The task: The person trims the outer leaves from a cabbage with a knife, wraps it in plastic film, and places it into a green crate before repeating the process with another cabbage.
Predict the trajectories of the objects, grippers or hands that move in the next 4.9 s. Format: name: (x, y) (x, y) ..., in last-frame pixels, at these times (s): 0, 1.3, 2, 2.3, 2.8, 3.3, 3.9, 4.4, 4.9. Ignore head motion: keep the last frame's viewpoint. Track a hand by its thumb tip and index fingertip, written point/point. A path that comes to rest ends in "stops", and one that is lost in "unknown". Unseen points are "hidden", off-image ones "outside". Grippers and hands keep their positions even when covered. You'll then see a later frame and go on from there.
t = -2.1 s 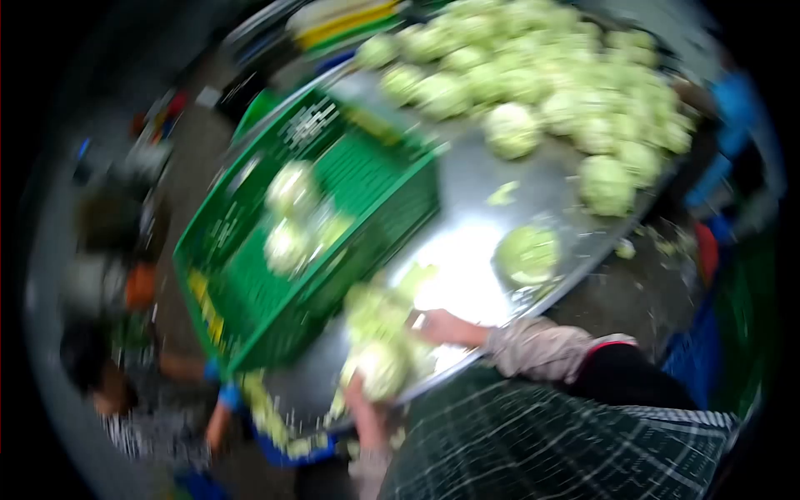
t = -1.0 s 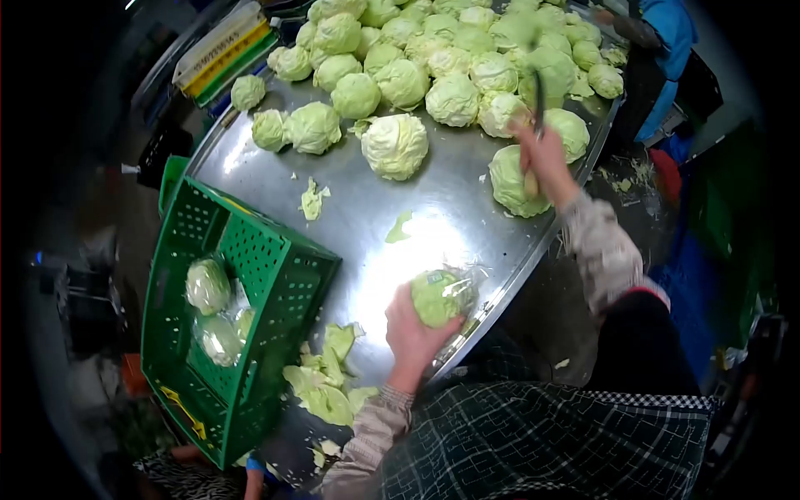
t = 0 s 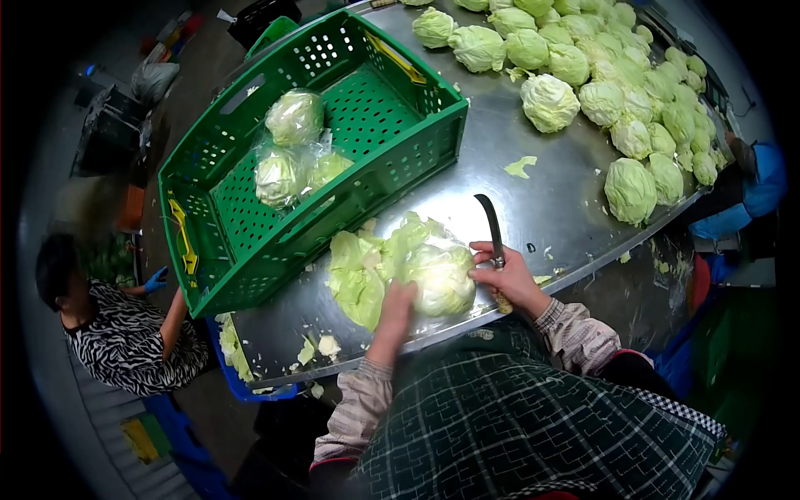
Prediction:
curved knife with wooden handle: (496, 250) (422, 239) (429, 256) (419, 267) (454, 238) (490, 253) (450, 232) (430, 250) (475, 280)
round green cabbage: (440, 280) (382, 316) (381, 315) (395, 311) (409, 235) (413, 274) (405, 314) (387, 306) (404, 309)
clear plastic wrap: (434, 272) (381, 305) (383, 311) (395, 309) (417, 248) (416, 276) (406, 316) (387, 306) (404, 309)
left hand: (417, 287)/(415, 275) (371, 274)/(351, 253) (410, 318)/(395, 316) (428, 335)/(418, 335) (400, 309)/(375, 279) (433, 320)/(433, 316) (420, 359)/(411, 359) (396, 345)/(377, 346) (403, 349)/(396, 350)
right hand: (474, 271)/(472, 249) (404, 265)/(406, 263) (419, 293)/(416, 276) (426, 298)/(425, 285) (441, 263)/(446, 265) (462, 276)/(468, 280) (448, 251)/(452, 251) (435, 269)/(432, 257) (502, 276)/(487, 265)

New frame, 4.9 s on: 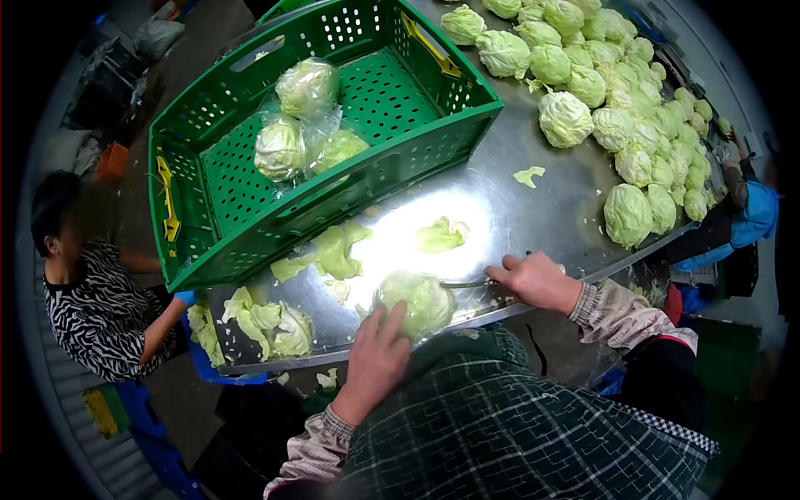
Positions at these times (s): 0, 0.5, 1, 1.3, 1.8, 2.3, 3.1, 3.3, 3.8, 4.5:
curved knife with wooden handle: (481, 282) (478, 286) (491, 230) (395, 254) (445, 257) (422, 246) (444, 236) (434, 242) (453, 256) (514, 228)
round green cabbage: (415, 306) (414, 305) (387, 307) (370, 308) (364, 304) (378, 304) (404, 303) (384, 335) (385, 237) (385, 237)
clear plastic wrap: (415, 306) (414, 305) (384, 309) (367, 312) (367, 304) (378, 304) (403, 309) (380, 335) (358, 359) hidden
left hand: (404, 348)/(398, 348) (403, 343)/(394, 349) (361, 347)/(355, 346) (346, 355)/(336, 351) (238, 302)/(254, 310) (291, 293)/(285, 281) (389, 336)/(388, 342) (312, 298)/(312, 323) (318, 385)/(301, 376) (382, 308)/(374, 312)
right hand: (508, 281)/(495, 270) (512, 281)/(491, 268) (513, 246)/(507, 230) (393, 293)/(392, 273) (423, 287)/(418, 281) (397, 288)/(392, 288) (422, 267)/(423, 270) (414, 270)/(416, 270) (428, 278)/(425, 277) (490, 248)/(494, 236)

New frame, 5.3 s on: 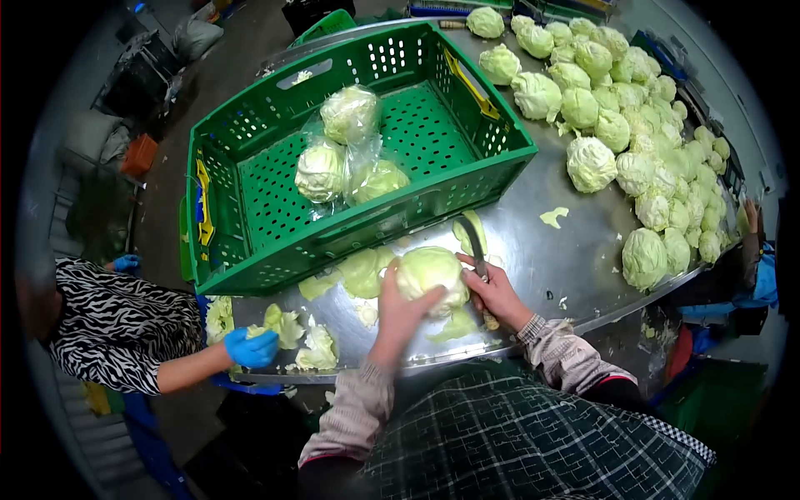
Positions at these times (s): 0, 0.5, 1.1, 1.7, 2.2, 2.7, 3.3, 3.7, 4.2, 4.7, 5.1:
curved knife with wooden handle: (479, 262) (426, 320) (421, 293) (430, 310) (416, 303) (420, 315) (436, 270) (417, 270) (391, 269) (387, 281) (384, 289)
round green cabbage: (430, 280) (399, 323) (415, 310) (418, 319) (395, 337) (402, 329) (384, 344) (386, 344) (380, 345) (352, 344) (358, 342)
left hand: (440, 290)/(400, 257) (415, 343)/(371, 314) (434, 332)/(387, 297) (431, 336)/(383, 301) (401, 352)/(355, 321) (421, 348)/(374, 319) (398, 351)/(359, 324) (406, 354)/(368, 316) (394, 362)/(345, 318) (351, 351)/(323, 332) (366, 346)/(336, 322)
right hand: (464, 274)/(456, 260) (449, 329)/(436, 308) (445, 304)/(443, 296) (456, 321)/(452, 311) (422, 324)/(416, 311) (419, 330)/(419, 310) (440, 287)/(448, 283) (432, 326)/(447, 319) (392, 294)/(402, 294) (392, 310)/(396, 276) (398, 320)/(404, 314)

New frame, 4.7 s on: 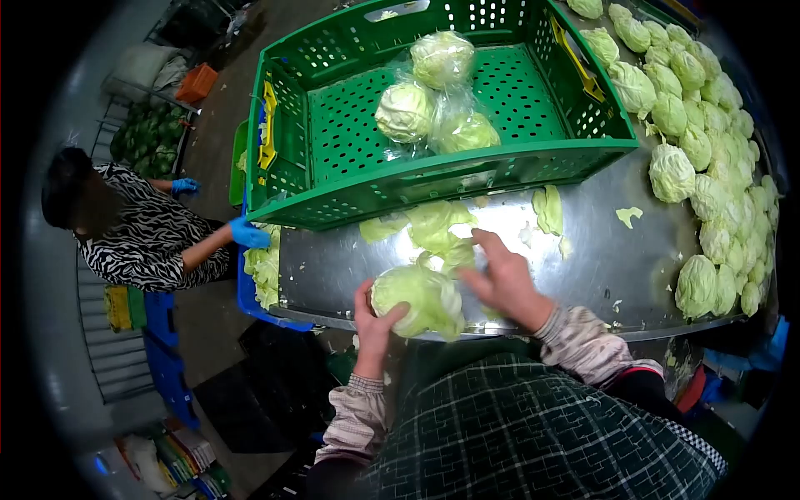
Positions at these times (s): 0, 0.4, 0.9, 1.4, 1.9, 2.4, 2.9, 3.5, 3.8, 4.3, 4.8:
curved knife with wooden handle: (459, 239) (453, 247) (462, 239) (471, 261) (491, 261) (543, 339) (702, 349) (738, 325) (739, 321) (730, 310) (733, 308)
round green cabbage: (410, 299) (417, 298) (345, 286) (410, 291) (408, 299) (474, 288) (725, 314) (743, 294) stops
left hand: (406, 306)/(378, 279) (423, 303)/(395, 272) (314, 302)/(347, 265) (365, 295)/(398, 278) (365, 299)/(398, 273) (438, 283)/(459, 268) (564, 319)/(561, 297) (557, 313)/(548, 305) (564, 316)/(556, 303) (556, 319)/(550, 304) (589, 327)/(590, 305)
right hand: (463, 272)/(475, 237) (461, 282)/(468, 278) (445, 294)/(450, 242) (449, 304)/(447, 268) (464, 307)/(453, 282) (510, 307)/(512, 253) (738, 344)/(733, 319) (745, 308)/(744, 313) (732, 308)/(734, 309) (732, 291)/(728, 297) (744, 285)/(734, 291)

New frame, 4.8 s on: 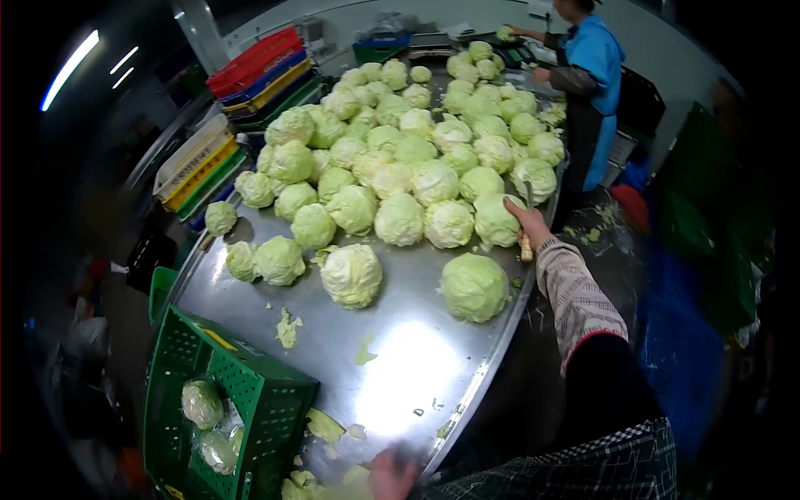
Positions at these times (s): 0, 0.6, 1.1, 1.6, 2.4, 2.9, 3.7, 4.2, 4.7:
curved knife with wooden handle: (528, 219) (536, 247) (468, 431) (355, 497) outside outside outside outside (285, 485)
leafy green cabbage: (499, 220) (516, 197) (426, 394) (330, 498) outside outside outside outside outside
large outer cabbage leaves: (340, 485) (340, 485) outside outside outside outside outside outside hidden
left hand: (414, 461)/(398, 450) (417, 440)/(390, 410) (333, 492)/(303, 483) outside outside outside outside outside outside
right hand: (505, 197)/(511, 210) (551, 197)/(531, 203) (457, 370)/(431, 367) (329, 473)/(325, 491) outside outside outside outside (291, 492)/(292, 479)

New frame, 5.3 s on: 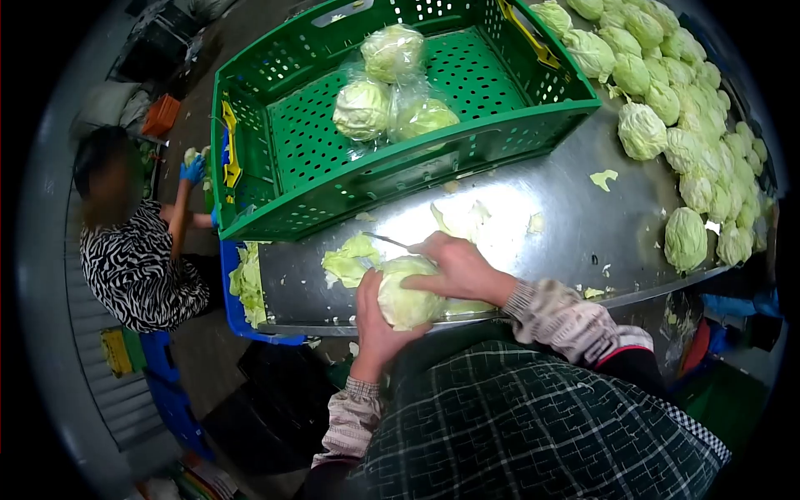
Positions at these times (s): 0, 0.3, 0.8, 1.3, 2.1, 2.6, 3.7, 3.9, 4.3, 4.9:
curved knife with wooden handle: (398, 244) (412, 234) (407, 243) (405, 229) (407, 274) (415, 185) (398, 242) (383, 246) (379, 240) (408, 272)
leafy green cabbage: (410, 292) (405, 300) (412, 293) (381, 282) (395, 258) (400, 267) (359, 291) (360, 292) (356, 296) (349, 293)
left hand: (425, 324)/(382, 273) (417, 335)/(375, 282) (420, 319)/(383, 279) (353, 290)/(344, 270) (419, 287)/(357, 250) (416, 296)/(357, 254) (310, 306)/(335, 270) (309, 308)/(334, 270) (306, 319)/(328, 274) (290, 321)/(310, 268)
right hand: (414, 280)/(416, 250) (418, 267)/(422, 257) (435, 267)/(432, 252) (409, 263)/(415, 239) (423, 283)/(420, 235) (412, 212)/(421, 194) (388, 293)/(383, 258) (384, 272)/(379, 252) (386, 272)/(372, 257) (391, 320)/(382, 266)

